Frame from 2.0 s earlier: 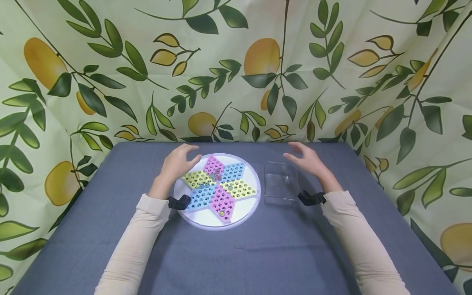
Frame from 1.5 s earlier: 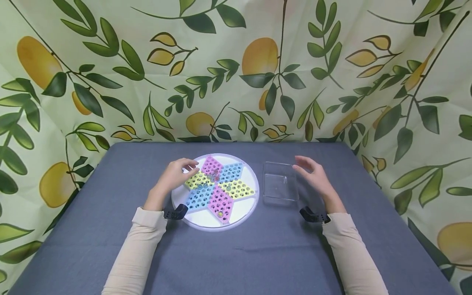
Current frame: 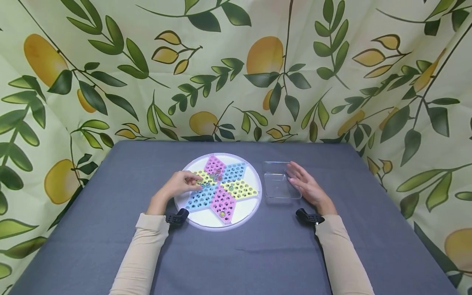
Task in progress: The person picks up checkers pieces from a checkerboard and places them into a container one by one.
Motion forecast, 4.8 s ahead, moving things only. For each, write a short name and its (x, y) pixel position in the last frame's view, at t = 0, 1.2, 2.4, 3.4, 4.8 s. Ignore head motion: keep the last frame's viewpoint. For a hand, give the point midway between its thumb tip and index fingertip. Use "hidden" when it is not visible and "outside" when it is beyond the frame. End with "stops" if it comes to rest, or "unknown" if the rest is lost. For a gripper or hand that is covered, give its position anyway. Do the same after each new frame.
blue glass marble: (202, 186) (208, 181) (236, 176) (263, 182) (287, 194)
left hand: (202, 186) (207, 184) (236, 179) (266, 184) (251, 187)

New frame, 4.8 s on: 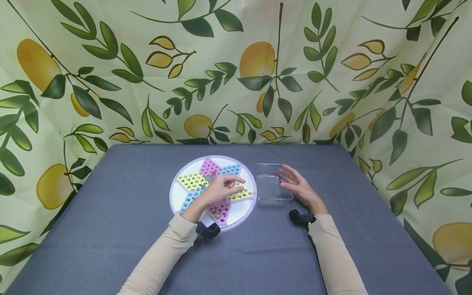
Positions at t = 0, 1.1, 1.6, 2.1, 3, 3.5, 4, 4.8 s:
yellow glass marble: (218, 216) hidden (219, 216) (219, 216) (223, 205) (232, 197) (242, 191) (254, 187)
left hand: (246, 187) (225, 212) (222, 218) (222, 220) (227, 208) (235, 199) (244, 192) (257, 188)

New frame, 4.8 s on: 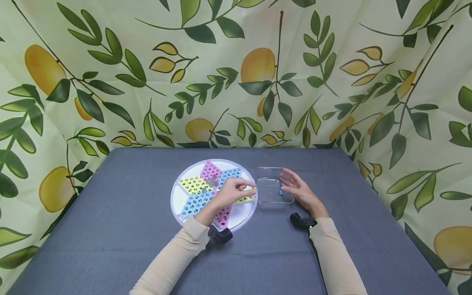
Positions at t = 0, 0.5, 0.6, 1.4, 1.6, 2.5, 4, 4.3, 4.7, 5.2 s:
yellow glass marble: (255, 189) (262, 192) (263, 192) (282, 203) stops
left hand: (258, 191) (266, 192) (266, 192) (261, 190) (257, 189) (239, 190) (229, 196) (229, 195) (231, 194) (237, 190)

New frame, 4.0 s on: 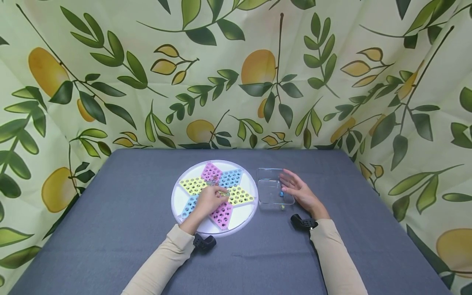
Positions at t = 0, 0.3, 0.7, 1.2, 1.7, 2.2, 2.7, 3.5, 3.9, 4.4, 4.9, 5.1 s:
green glass marble: (227, 194) (228, 194) (229, 194) (234, 189) (243, 187) (251, 187) (259, 191) (281, 201) stops
left hand: (230, 197) (230, 196) (231, 195) (237, 191) (246, 189) (255, 189) (263, 192) (266, 195) (261, 193) (249, 189) (236, 186) (231, 186)

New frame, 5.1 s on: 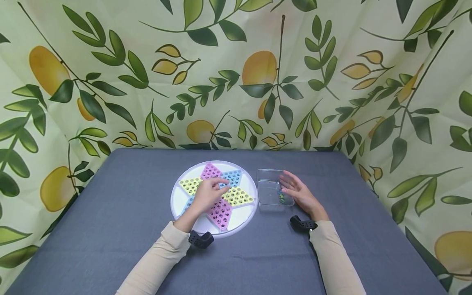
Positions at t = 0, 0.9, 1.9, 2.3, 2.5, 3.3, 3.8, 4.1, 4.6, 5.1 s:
blue glass marble: hidden hidden (205, 192) (205, 192) (206, 192) (211, 186) (221, 182) (227, 180) (238, 180) (248, 183)
left hand: (231, 187) (209, 187) (206, 191) (205, 193) (205, 193) (212, 187) (223, 184) (229, 183) (239, 182) (250, 185)

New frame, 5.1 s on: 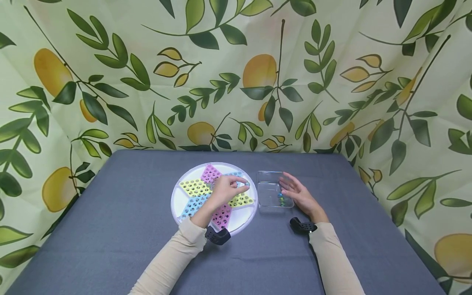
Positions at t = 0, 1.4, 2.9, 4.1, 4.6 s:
blue glass marble: (248, 184) (264, 194) (282, 208) stops
left hand: (250, 186) (267, 195) (240, 181) (212, 180) (209, 184)

